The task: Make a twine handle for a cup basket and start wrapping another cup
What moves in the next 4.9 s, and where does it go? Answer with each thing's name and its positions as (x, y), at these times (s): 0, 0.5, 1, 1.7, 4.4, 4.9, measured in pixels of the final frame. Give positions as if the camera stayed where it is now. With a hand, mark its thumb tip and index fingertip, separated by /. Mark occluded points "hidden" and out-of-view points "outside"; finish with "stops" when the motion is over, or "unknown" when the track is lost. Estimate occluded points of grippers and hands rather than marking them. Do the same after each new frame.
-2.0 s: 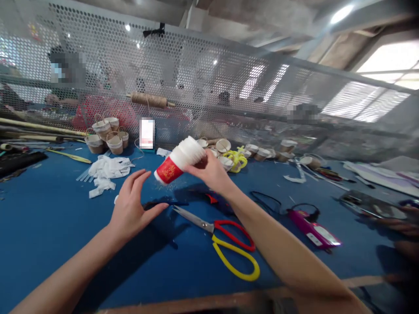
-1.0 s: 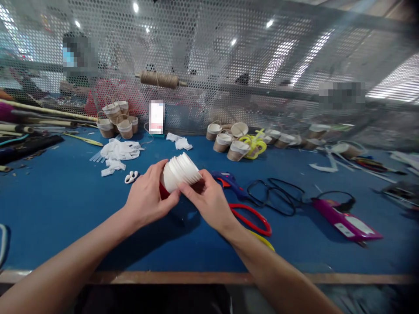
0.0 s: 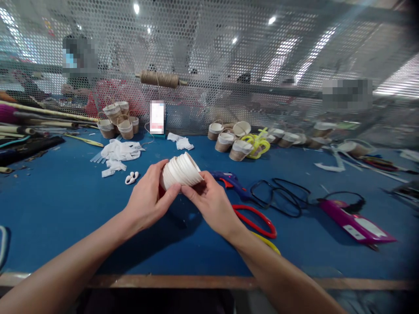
stack of paper cups with red outer cup: (178, 174) (178, 174) (176, 175) (175, 176) (212, 130) (213, 129)
white paper cup with blossom print: hidden hidden hidden (185, 173) (214, 118) (222, 99)
left hand: (177, 184)/(170, 161) (175, 184)/(170, 162) (177, 184)/(170, 165) (177, 184)/(170, 167) (178, 199)/(183, 184) (169, 181)/(174, 182)
right hand: (182, 185)/(187, 179) (181, 184)/(188, 180) (178, 188)/(184, 183) (176, 190)/(182, 188) (213, 122)/(215, 118) (227, 99)/(225, 101)

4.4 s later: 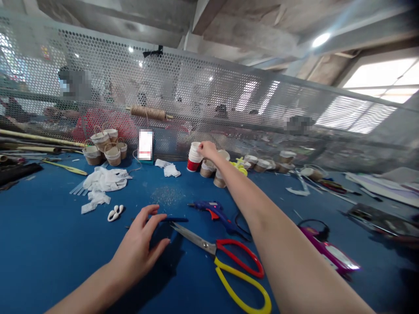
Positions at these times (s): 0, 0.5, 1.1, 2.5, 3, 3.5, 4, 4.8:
white paper cup with blossom print: (197, 146) (202, 133) (161, 227) (163, 226) (162, 221) (169, 206) (166, 214) (154, 226)
blue-handled pliers: (167, 220) (167, 220) hidden (183, 179) (187, 185) stops
left hand: (162, 235)/(168, 217) (154, 216)/(159, 217) (156, 223)/(157, 216) (153, 217)/(151, 218) (154, 216)/(150, 219) (151, 211)/(154, 211) (152, 227)/(155, 224) (154, 231)/(157, 218)
right hand: (196, 149)/(198, 146) (206, 133)/(205, 134) (172, 217)/(166, 215) (190, 171)/(191, 179) (176, 202)/(176, 192) (169, 222)/(176, 197) (170, 229)/(183, 202) (178, 225)/(172, 210)

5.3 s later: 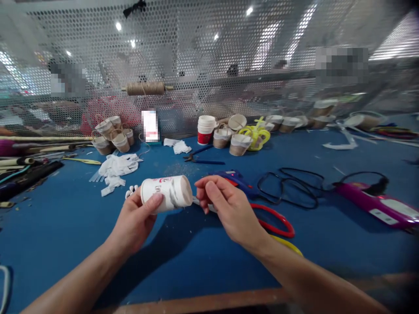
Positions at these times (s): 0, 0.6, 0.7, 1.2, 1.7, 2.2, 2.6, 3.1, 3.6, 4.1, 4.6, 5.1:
white paper cup with blossom print: (166, 194) (173, 202) (173, 201) (169, 198) (151, 184) (159, 193) (158, 184) (165, 189) (154, 182) (173, 202) (173, 199) (165, 197)
scissors with red and yellow handles: (267, 224) (267, 224) (267, 224) (267, 224) (267, 224) (267, 224) (267, 224) (267, 224) (267, 224) (220, 217) (228, 185) (223, 183)
blue hot glue gun: (234, 180) (234, 180) (234, 180) (234, 180) (234, 180) (234, 180) (234, 180) (229, 178) (224, 155) (232, 192) (254, 156) (208, 177)
left hand: (161, 191)/(163, 186) (175, 217)/(180, 213) (174, 218)/(180, 212) (169, 196)/(169, 190) (143, 174)/(143, 173) (162, 189)/(160, 184) (159, 186)/(154, 179) (163, 190)/(163, 181) (157, 187)/(153, 175) (173, 218)/(169, 203) (174, 204)/(171, 194) (168, 195)/(166, 193)
right hand: (204, 181)/(195, 186) (207, 186)/(202, 198) (205, 188)/(202, 200) (187, 207)/(195, 210) (201, 180)/(202, 176) (221, 194)/(225, 191) (193, 211)/(197, 203) (233, 186)/(239, 187) (210, 176)/(213, 179) (239, 203)/(234, 193) (247, 169)/(247, 163) (209, 196)/(207, 194)

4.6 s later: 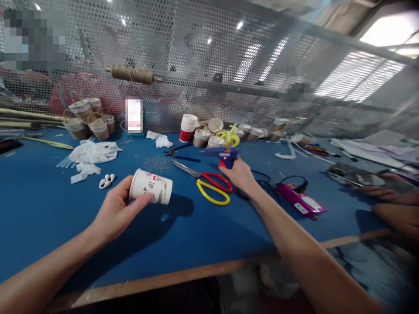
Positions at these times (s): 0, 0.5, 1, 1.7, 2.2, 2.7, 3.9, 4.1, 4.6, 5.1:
white paper cup with blossom print: (151, 188) (143, 187) (144, 187) (143, 187) (144, 188) (143, 187) (144, 187) (143, 188) (144, 183) (144, 181)
scissors with red and yellow handles: (202, 179) (198, 177) (192, 173) stops
blue hot glue gun: (226, 155) (182, 168) (185, 180) (185, 181) (185, 181) (185, 181) (186, 184) (186, 180) (190, 177) (191, 176)
left hand: (151, 193)/(149, 183) (146, 184)/(144, 182) (145, 185)/(143, 185) (145, 185)/(144, 184) (145, 185)/(144, 184) (145, 185)/(144, 185) (146, 186)/(144, 185) (145, 185)/(144, 185) (145, 185)/(143, 179) (144, 184)/(142, 176)
right hand: (219, 167)/(220, 161) (184, 186)/(182, 185) (184, 193)/(193, 197) (184, 195)/(195, 197) (184, 195)/(194, 197) (184, 194)/(192, 198) (184, 195)/(192, 198) (185, 193)/(189, 195) (185, 191)/(196, 196) (186, 191)/(197, 197)

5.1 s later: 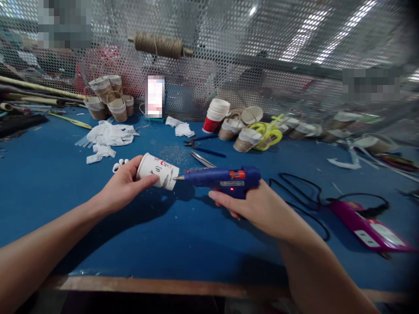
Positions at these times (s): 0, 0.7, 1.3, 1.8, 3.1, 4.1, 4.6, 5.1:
blue hot glue gun: (227, 179) (231, 177) (236, 173) stops
left hand: (159, 176)/(157, 166) (158, 175)/(157, 163) (156, 174)/(157, 163) (155, 174)/(156, 162) (153, 168)/(156, 160) stops
right hand: (207, 191)/(221, 200) (212, 189)/(223, 204) (215, 185)/(224, 201) (214, 186)/(225, 201) (209, 188)/(216, 195) stops

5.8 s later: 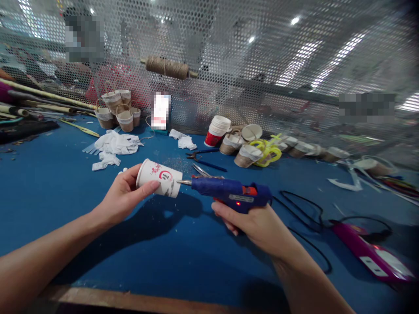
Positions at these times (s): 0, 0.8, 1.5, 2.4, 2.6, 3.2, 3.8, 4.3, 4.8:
blue hot glue gun: (235, 192) (238, 192) (236, 192) (236, 190) (236, 185) (237, 185) (230, 196) (230, 195) (230, 184)
right hand: (211, 201)/(223, 216) (212, 201)/(228, 218) (212, 203)/(224, 217) (212, 200)/(223, 214) (213, 195)/(224, 211) (214, 192)/(222, 210) (207, 208)/(215, 213) (207, 206)/(216, 213) (210, 193)/(217, 208)

